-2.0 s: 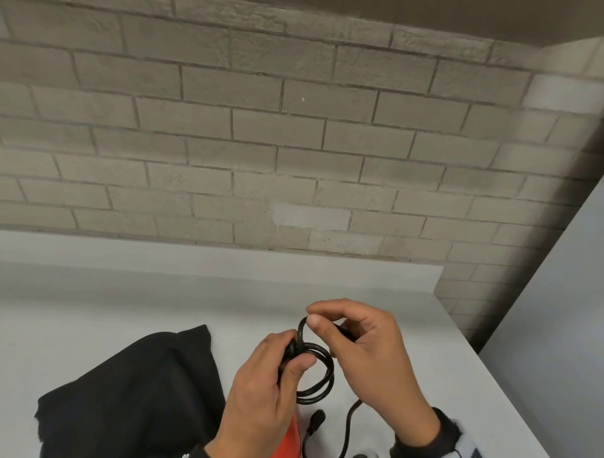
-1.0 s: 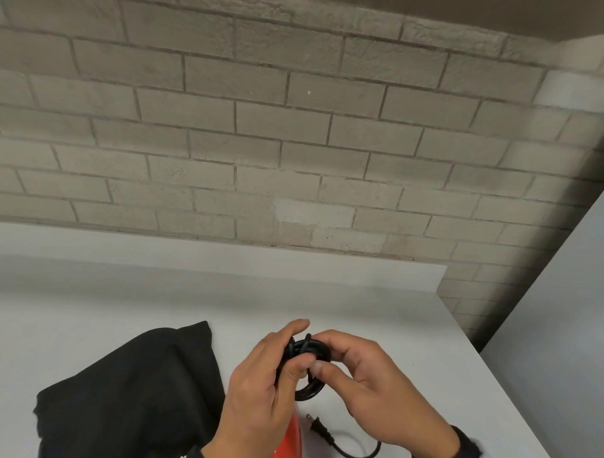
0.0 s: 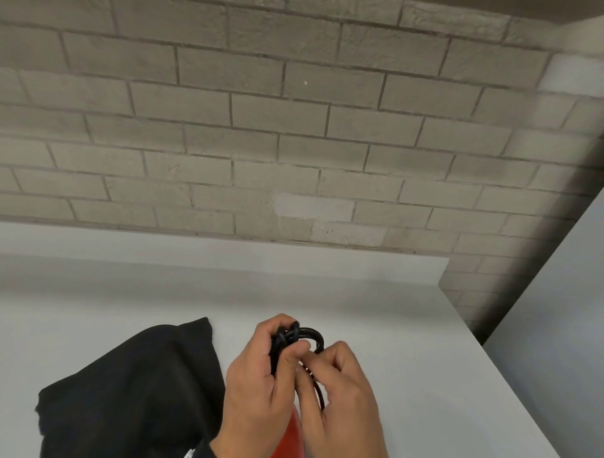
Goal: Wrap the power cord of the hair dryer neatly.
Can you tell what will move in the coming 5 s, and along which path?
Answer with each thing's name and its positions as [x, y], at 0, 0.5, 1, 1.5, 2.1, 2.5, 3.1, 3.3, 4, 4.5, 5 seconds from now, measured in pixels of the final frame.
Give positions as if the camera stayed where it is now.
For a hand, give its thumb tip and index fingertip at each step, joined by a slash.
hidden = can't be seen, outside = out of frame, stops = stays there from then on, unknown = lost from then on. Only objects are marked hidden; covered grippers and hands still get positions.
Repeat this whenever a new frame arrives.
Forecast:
black hair dryer power cord: [296, 349] [297, 350] [295, 352] [287, 345] [287, 341] [295, 343] [303, 350] [294, 343] [293, 345] [295, 349] [309, 366]
left hand: [303, 346]/[311, 327] [300, 338]/[305, 320] [297, 334]/[299, 326] [287, 327]/[287, 320] [288, 323]/[292, 318] [300, 333]/[301, 322] [308, 337]/[308, 326] [295, 329]/[297, 319] [295, 332]/[297, 321] [301, 334]/[300, 327] [327, 365]/[320, 338]
right hand: [291, 370]/[284, 352] [321, 343]/[315, 378] [310, 394]/[300, 386] [361, 405]/[329, 383] [322, 404]/[336, 404] [288, 374]/[283, 412] [353, 402]/[335, 418] [351, 420]/[340, 435] [351, 425]/[351, 429] [321, 363]/[319, 355] [311, 323]/[311, 322]

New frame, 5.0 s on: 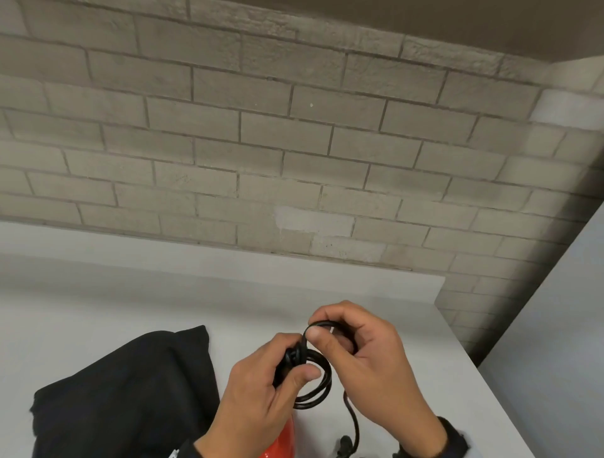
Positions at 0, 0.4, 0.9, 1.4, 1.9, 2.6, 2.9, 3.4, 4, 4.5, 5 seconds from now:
black hair dryer power cord: [304, 374] [299, 374] [293, 364] [290, 363] [286, 349] [304, 370] [289, 356] [282, 353] [277, 349] stops
left hand: [321, 373]/[315, 347] [305, 365]/[305, 354] [299, 354]/[303, 338] [299, 350]/[306, 329] [296, 346]/[294, 328] [307, 355]/[314, 339] [287, 339]/[291, 327] [280, 335]/[285, 324] [281, 329]/[282, 317] [283, 334]/[286, 322] [283, 331]/[286, 321]
right hand: [307, 332]/[307, 331] [316, 334]/[301, 349] [300, 372]/[292, 371] [292, 363]/[288, 356] [292, 367]/[290, 365] [321, 355]/[343, 355] [287, 407]/[299, 363] [331, 387]/[317, 382] [342, 392]/[357, 381] [303, 399]/[296, 395] [351, 412]/[370, 439]

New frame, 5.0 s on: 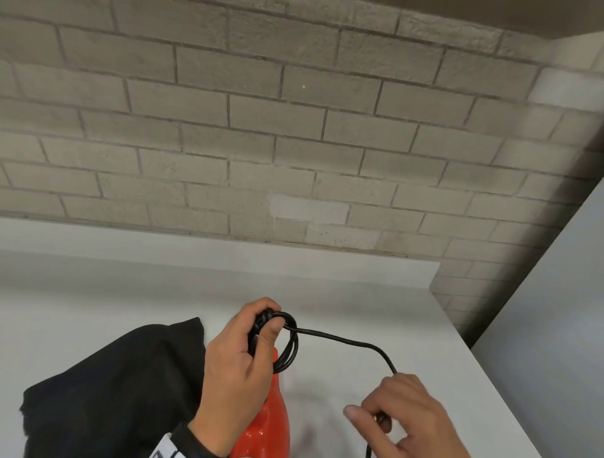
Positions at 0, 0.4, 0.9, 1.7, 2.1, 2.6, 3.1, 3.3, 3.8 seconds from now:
black hair dryer power cord: [276, 341] [289, 352] [289, 353] [300, 387] [297, 371] [292, 371] [292, 370] [283, 359] [290, 359]
left hand: [279, 323]/[282, 312] [298, 335]/[301, 324] [297, 337]/[299, 323] [310, 368]/[313, 350] [296, 359]/[304, 342] [291, 355]/[295, 335] [289, 346]/[295, 335] [276, 336]/[281, 332] [293, 343]/[294, 332]
right hand: [350, 402]/[370, 428] [335, 398]/[336, 410] [311, 389]/[307, 376] [318, 337]/[305, 345] [296, 375]/[294, 342] [298, 363]/[308, 334] [297, 360]/[293, 333] [289, 378]/[294, 355] [289, 367]/[285, 368]

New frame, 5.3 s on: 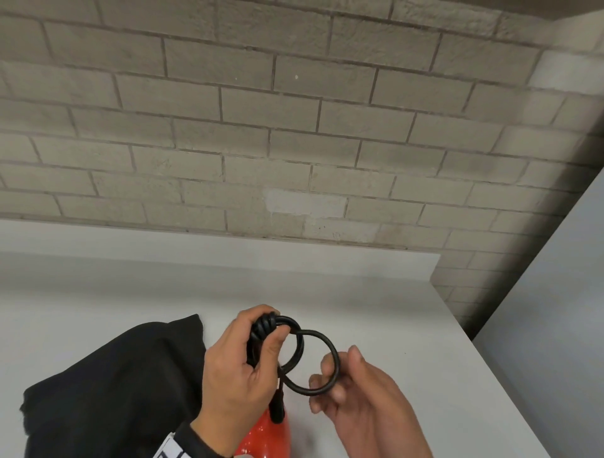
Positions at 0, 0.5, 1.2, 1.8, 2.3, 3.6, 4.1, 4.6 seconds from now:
black hair dryer power cord: [278, 346] [280, 345] [271, 341] [295, 364] [280, 360] [288, 371] [287, 373] [293, 372]
left hand: [282, 327]/[280, 315] [283, 327]/[280, 315] [274, 322]/[274, 311] [325, 366]/[307, 343] [286, 340]/[288, 333] [289, 347]/[300, 338] [293, 351]/[300, 341] [294, 351]/[302, 339]
right hand: [347, 375]/[318, 380] [317, 395]/[309, 390] [341, 389]/[343, 376] [336, 295]/[329, 294] [329, 338]/[322, 346] [316, 338]/[303, 343] [307, 345]/[286, 351] [326, 381]/[321, 347]

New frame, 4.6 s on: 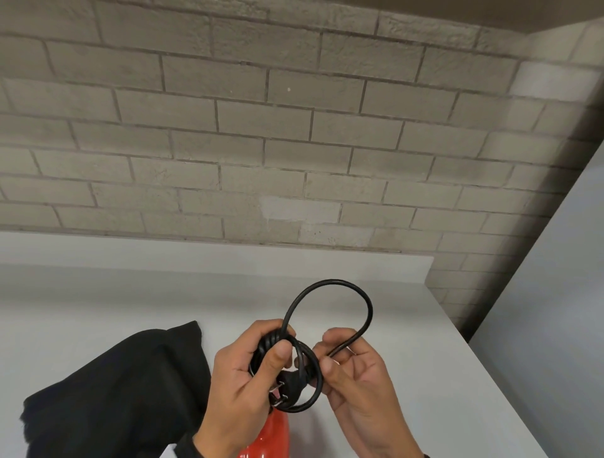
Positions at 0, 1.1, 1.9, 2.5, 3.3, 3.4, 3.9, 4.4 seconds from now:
black hair dryer power cord: [288, 368] [291, 366] [284, 356] [293, 367] [291, 365] [292, 364] [293, 366] [303, 396]
left hand: [289, 347]/[296, 337] [299, 347]/[298, 334] [288, 335]/[287, 327] [300, 350]/[297, 337] [306, 347]/[296, 312] [307, 346]/[297, 297] [306, 350]/[306, 332] [325, 383]/[324, 369]
right hand: [319, 376]/[316, 345] [316, 390]/[325, 377] [295, 418]/[295, 406] [382, 348]/[346, 338] [332, 324]/[315, 343] [334, 325]/[317, 341] [350, 309]/[339, 317] [415, 227]/[406, 227]

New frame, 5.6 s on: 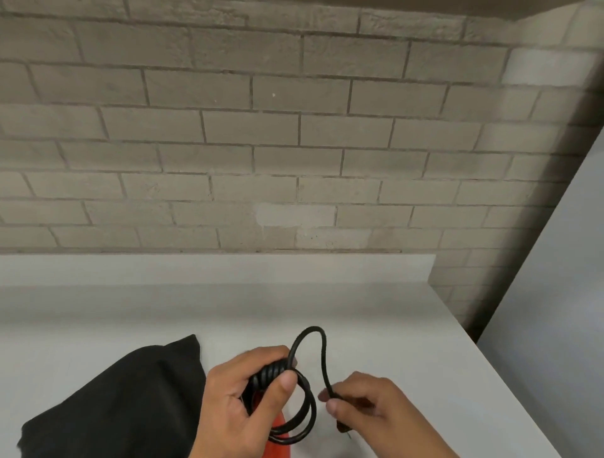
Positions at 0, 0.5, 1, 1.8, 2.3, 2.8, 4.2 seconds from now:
black hair dryer power cord: [281, 399] [310, 380] [318, 354] [300, 343] [287, 369] [273, 393] [269, 378]
left hand: [292, 384]/[298, 368] [316, 352]/[324, 346] [323, 330]/[323, 315] [310, 329]/[302, 322] [304, 353]/[309, 328] [287, 371]/[293, 357] [284, 361]/[290, 344]
right hand: [326, 404]/[319, 406] [333, 364]/[317, 354] [322, 400]/[336, 323] [419, 321]/[381, 308] [422, 262]/[380, 265] [392, 278]/[387, 276] [286, 379]/[279, 366]

